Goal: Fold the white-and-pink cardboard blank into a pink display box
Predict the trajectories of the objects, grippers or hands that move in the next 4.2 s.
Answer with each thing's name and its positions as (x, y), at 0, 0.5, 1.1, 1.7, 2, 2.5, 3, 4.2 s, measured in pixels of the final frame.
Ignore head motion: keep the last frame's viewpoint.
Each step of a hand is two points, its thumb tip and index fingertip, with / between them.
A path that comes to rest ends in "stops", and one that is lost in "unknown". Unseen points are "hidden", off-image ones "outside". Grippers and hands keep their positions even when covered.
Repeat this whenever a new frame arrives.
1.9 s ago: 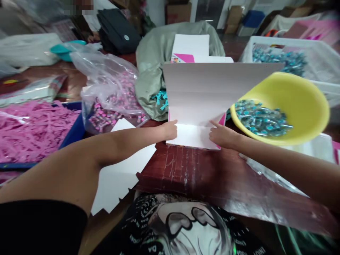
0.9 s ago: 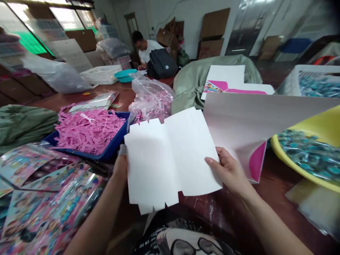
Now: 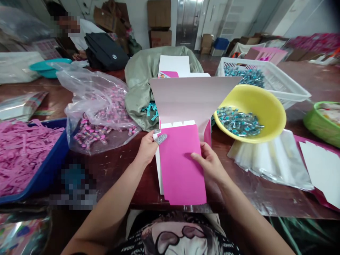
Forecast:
white-and-pink cardboard insert blank: (181, 164) (185, 162) (185, 163) (188, 167) (192, 168) (197, 170) (195, 168) hidden
left hand: (167, 137)/(164, 132) (176, 133)/(177, 128) (174, 138)/(174, 132) (188, 137)/(194, 143) (191, 144)/(196, 147) (200, 146)/(203, 150) (200, 147)/(202, 149) unknown
right hand: (193, 150)/(194, 143) (204, 134)/(204, 133) (199, 138)/(200, 138) (195, 138)/(192, 139) (192, 132)/(196, 142) (195, 141)/(202, 149) (198, 139)/(199, 146) (210, 167)/(210, 158)

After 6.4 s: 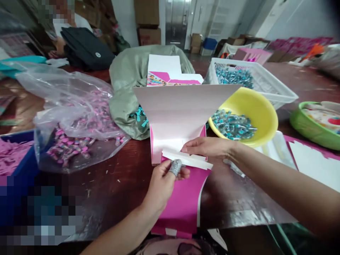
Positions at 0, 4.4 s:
white-and-pink cardboard insert blank: (182, 193) (191, 159)
left hand: (182, 164)/(184, 166) (160, 163)/(148, 149)
right hand: (180, 153)/(183, 159) (198, 155)/(203, 144)

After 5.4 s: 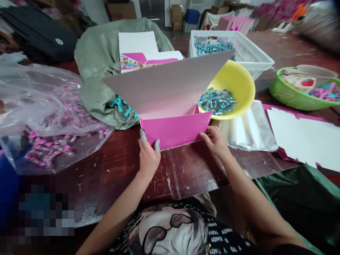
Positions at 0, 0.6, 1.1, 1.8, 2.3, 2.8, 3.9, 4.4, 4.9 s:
white-and-pink cardboard insert blank: (175, 130) (170, 134) (170, 134) (172, 139) (174, 140) (174, 142) (175, 148) stops
pink display box with tall white lid: (171, 106) (167, 110) (170, 107) (171, 108) (175, 109) (174, 110) (176, 111) (174, 114) (172, 115)
left hand: (160, 141)/(145, 130) (154, 140)/(137, 125) (164, 127)/(157, 118) (162, 132)/(162, 128) (167, 130)/(163, 126) (174, 139)/(162, 128) (178, 146)/(166, 138) (179, 149)/(167, 142) (178, 145)/(164, 144)
right hand: (201, 134)/(201, 130) (175, 124)/(183, 123) (174, 115)/(175, 116) (176, 120)/(188, 128) (177, 123)/(185, 130) (174, 136)/(179, 127) (173, 130)/(178, 134) (174, 131)/(176, 133) (174, 139)/(173, 132)

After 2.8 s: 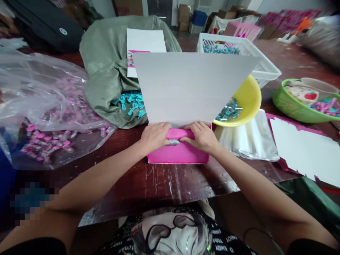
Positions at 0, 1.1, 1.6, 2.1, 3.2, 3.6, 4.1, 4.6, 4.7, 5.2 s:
white-and-pink cardboard insert blank: (179, 146) (180, 152) (180, 155) (179, 153) (179, 155) (180, 154) (180, 157) (182, 154) (182, 152) (179, 145)
pink display box with tall white lid: (182, 113) (183, 115) (182, 119) (180, 119) (182, 118) (184, 116) (184, 120) (182, 115) (184, 116) (180, 111)
left hand: (179, 143)/(167, 131) (184, 151)/(171, 142) (185, 154)/(172, 145) (184, 150)/(169, 147) (177, 151)/(166, 148) (179, 149)/(170, 134) (170, 141)/(169, 142) (169, 141)/(171, 139) (172, 151)/(173, 143) (169, 162)/(169, 154)
right hand: (180, 140)/(185, 131) (180, 135)/(184, 138) (182, 136)/(183, 138) (181, 143)/(179, 136) (183, 137)/(183, 132) (190, 144)/(192, 136) (185, 146)/(194, 142) (186, 143)/(187, 139) (186, 145)/(185, 137) (157, 139)/(152, 135)

